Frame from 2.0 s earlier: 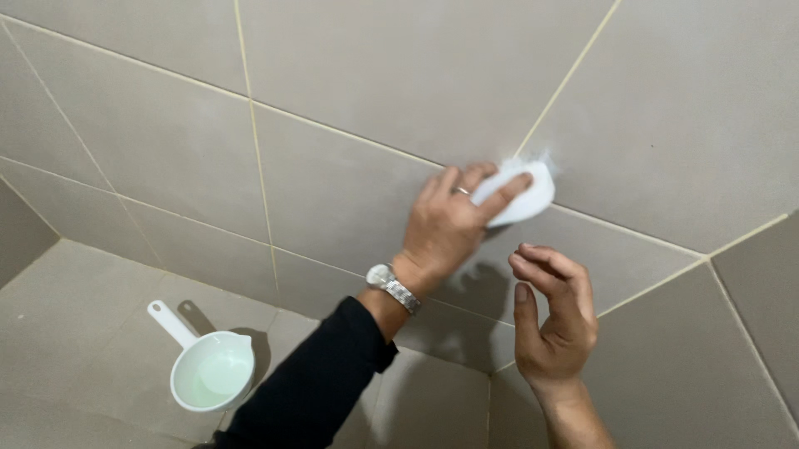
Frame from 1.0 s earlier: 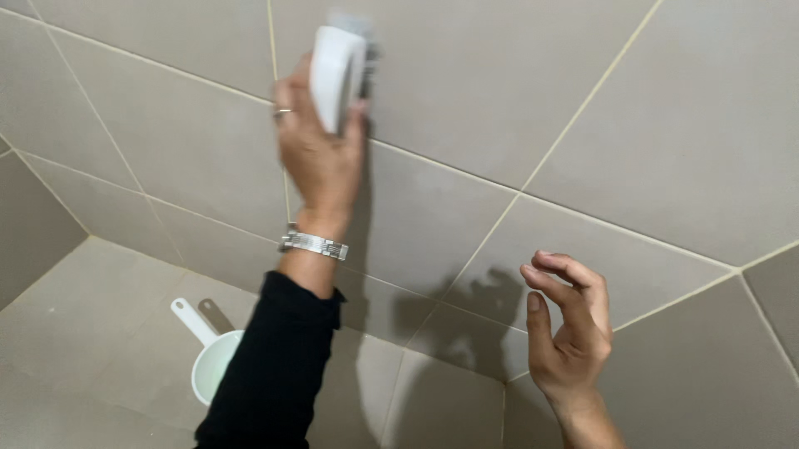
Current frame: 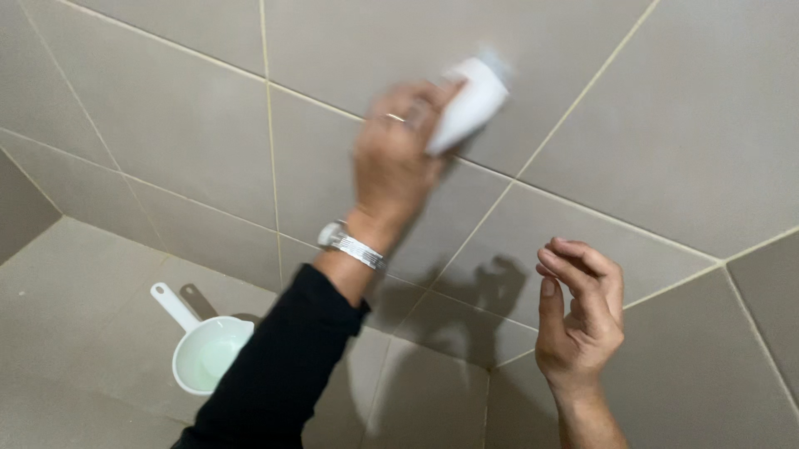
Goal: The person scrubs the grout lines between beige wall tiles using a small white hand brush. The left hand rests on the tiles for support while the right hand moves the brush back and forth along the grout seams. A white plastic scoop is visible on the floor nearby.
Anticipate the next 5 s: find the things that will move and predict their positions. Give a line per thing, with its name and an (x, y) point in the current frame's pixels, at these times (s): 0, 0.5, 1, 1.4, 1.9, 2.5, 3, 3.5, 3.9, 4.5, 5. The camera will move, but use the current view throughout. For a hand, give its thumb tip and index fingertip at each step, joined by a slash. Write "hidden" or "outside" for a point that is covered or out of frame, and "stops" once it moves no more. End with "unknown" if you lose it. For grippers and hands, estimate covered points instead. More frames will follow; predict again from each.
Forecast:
small white scrub brush: (468, 102) (513, 155) (502, 155) (376, 72) (453, 101) (499, 142) (469, 114) (414, 83) (487, 129) (509, 159) (477, 132)
left hand: (471, 138)/(456, 85) (501, 180)/(521, 147) (490, 191)/(503, 143) (385, 105)/(350, 57) (440, 141)/(442, 86) (494, 177)/(501, 128) (461, 155)/(458, 96) (417, 116)/(396, 66) (479, 164)/(482, 112) (502, 187)/(510, 147) (473, 168)/(465, 119)
right hand: (555, 282)/(547, 267) (545, 286)/(536, 268) (539, 286)/(529, 270) (548, 285)/(540, 266) (541, 284)/(532, 269) (534, 288)/(525, 270) (522, 291)/(510, 275) (519, 292)/(505, 274) (520, 286)/(507, 274) (501, 290)/(488, 278) (489, 296)/(472, 281)

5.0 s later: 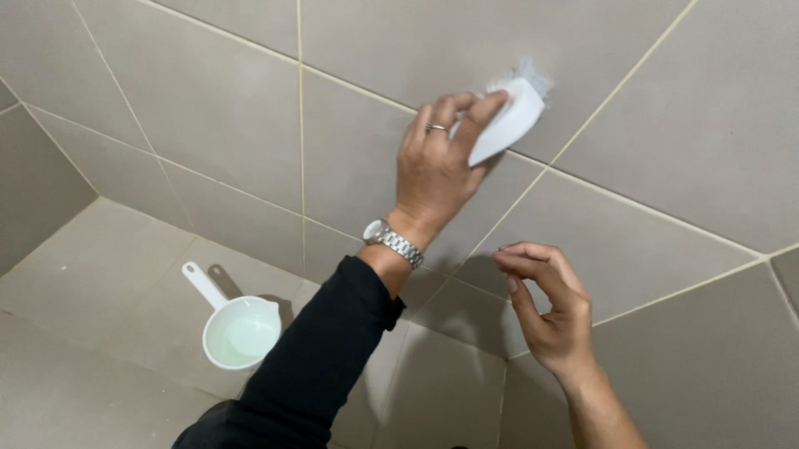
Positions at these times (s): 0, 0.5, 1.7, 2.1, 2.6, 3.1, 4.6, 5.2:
small white scrub brush: (509, 115) (496, 103) (408, 52) (508, 104) (434, 64) (484, 81) (541, 158) (475, 90)
left hand: (503, 153)/(498, 101) (486, 137)/(482, 87) (416, 85)/(383, 32) (497, 144)/(498, 88) (437, 97)/(415, 47) (494, 109)/(468, 64) (525, 177)/(542, 144) (469, 120)/(459, 74)

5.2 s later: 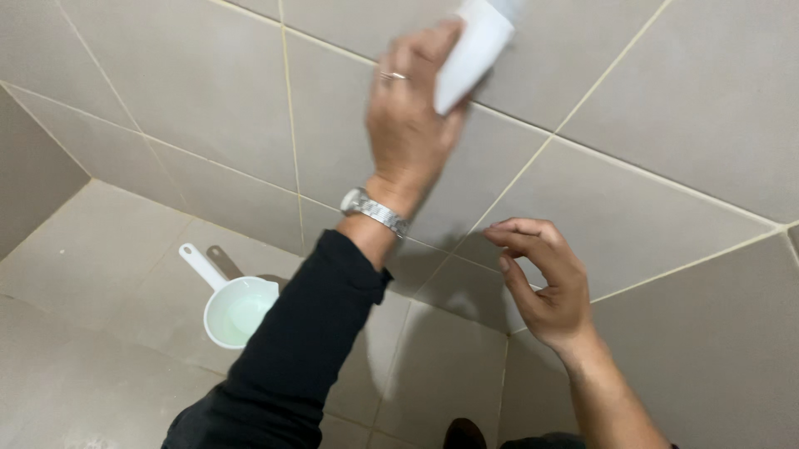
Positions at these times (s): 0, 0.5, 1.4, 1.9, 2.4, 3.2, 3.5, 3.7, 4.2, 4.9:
small white scrub brush: (474, 51) (451, 39) (463, 56) (425, 43) (429, 27) (539, 132) (389, 12) (362, 3) (565, 137) (510, 99)
left hand: (467, 86)/(455, 32) (454, 64)/(422, 20) (452, 86)/(446, 36) (431, 86)/(395, 24) (426, 68)/(402, 4) (510, 149)/(536, 119) (401, 55)/outside (392, 35)/outside (521, 165)/(573, 119) (459, 144)/(502, 85)
right hand: (507, 263)/(491, 243) (519, 258)/(506, 240) (534, 249)/(519, 229) (529, 255)/(509, 235) (533, 252)/(519, 233) (528, 255)/(512, 235) (530, 256)/(513, 235) (524, 257)/(507, 237) (525, 252)/(514, 227) (517, 256)/(502, 241)

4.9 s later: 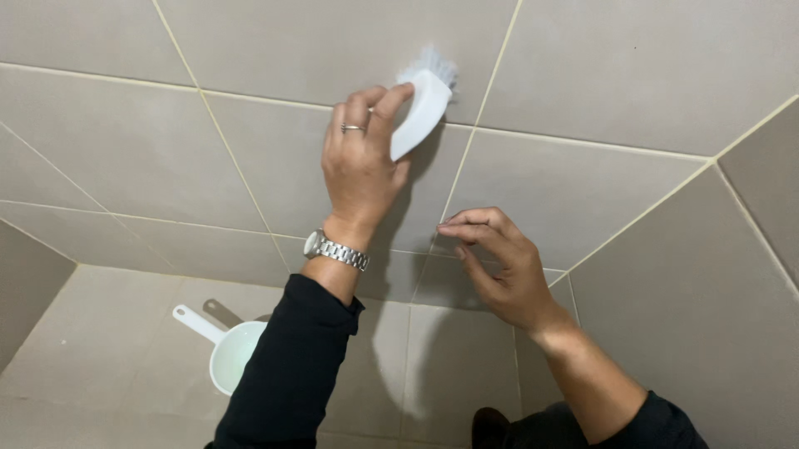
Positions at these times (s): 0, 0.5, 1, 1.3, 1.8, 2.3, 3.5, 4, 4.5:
small white scrub brush: (421, 106) (283, 56) (472, 130) (225, 55) (505, 151) (422, 78) (429, 41) outside hidden
left hand: (390, 157)/(404, 97) (311, 89)/(255, 52) (444, 162)/(466, 118) (260, 84)/(177, 45) (488, 170)/(523, 130) (424, 139)/(398, 63) (418, 108)/(414, 60) (297, 64)/(285, 14) (301, 74)/(251, 3)
right hand: (462, 252)/(443, 241) (465, 250)/(445, 236) (465, 247)/(449, 228) (463, 249)/(445, 230) (463, 247)/(448, 228) (468, 236)/(455, 213) (437, 73)/(441, 13) (481, 13)/outside unknown

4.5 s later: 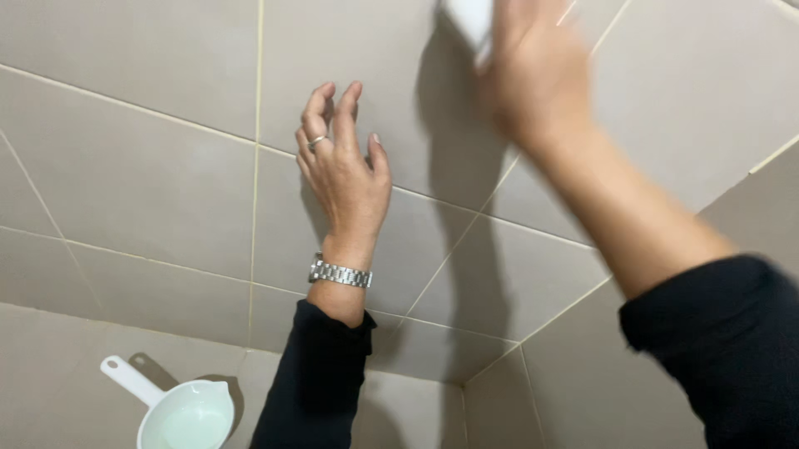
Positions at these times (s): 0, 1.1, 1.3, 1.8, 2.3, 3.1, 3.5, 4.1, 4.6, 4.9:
small white scrub brush: hidden (645, 209) (499, 229) (489, 189) (618, 185) (529, 181) (686, 198) (682, 194) (526, 178) (700, 196)
left hand: (371, 149)/(358, 95) (439, 180)/(447, 124) (456, 195)/(465, 133) (454, 202)/(468, 136) (461, 201)/(475, 131) (467, 211)/(479, 141) (461, 223)/(467, 145) (455, 232)/(472, 159) (460, 237)/(474, 158) (467, 236)/(483, 155)

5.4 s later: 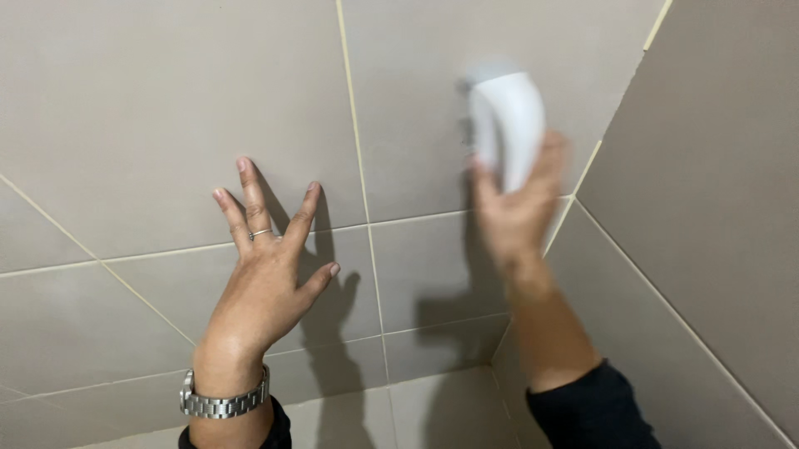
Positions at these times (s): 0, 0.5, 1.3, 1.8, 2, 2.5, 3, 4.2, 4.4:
small white scrub brush: (504, 127) (372, 188) (520, 122) (371, 189) (506, 126) (363, 190) (531, 123) (519, 126) (546, 121)
right hand: (478, 169)/(535, 140) (395, 219)/(406, 182) (488, 166)/(549, 135) (398, 228)/(399, 178) (481, 167)/(534, 139) (380, 222)/(395, 180) (496, 163)/(572, 142) (487, 163)/(546, 134) (509, 158)/(574, 128)

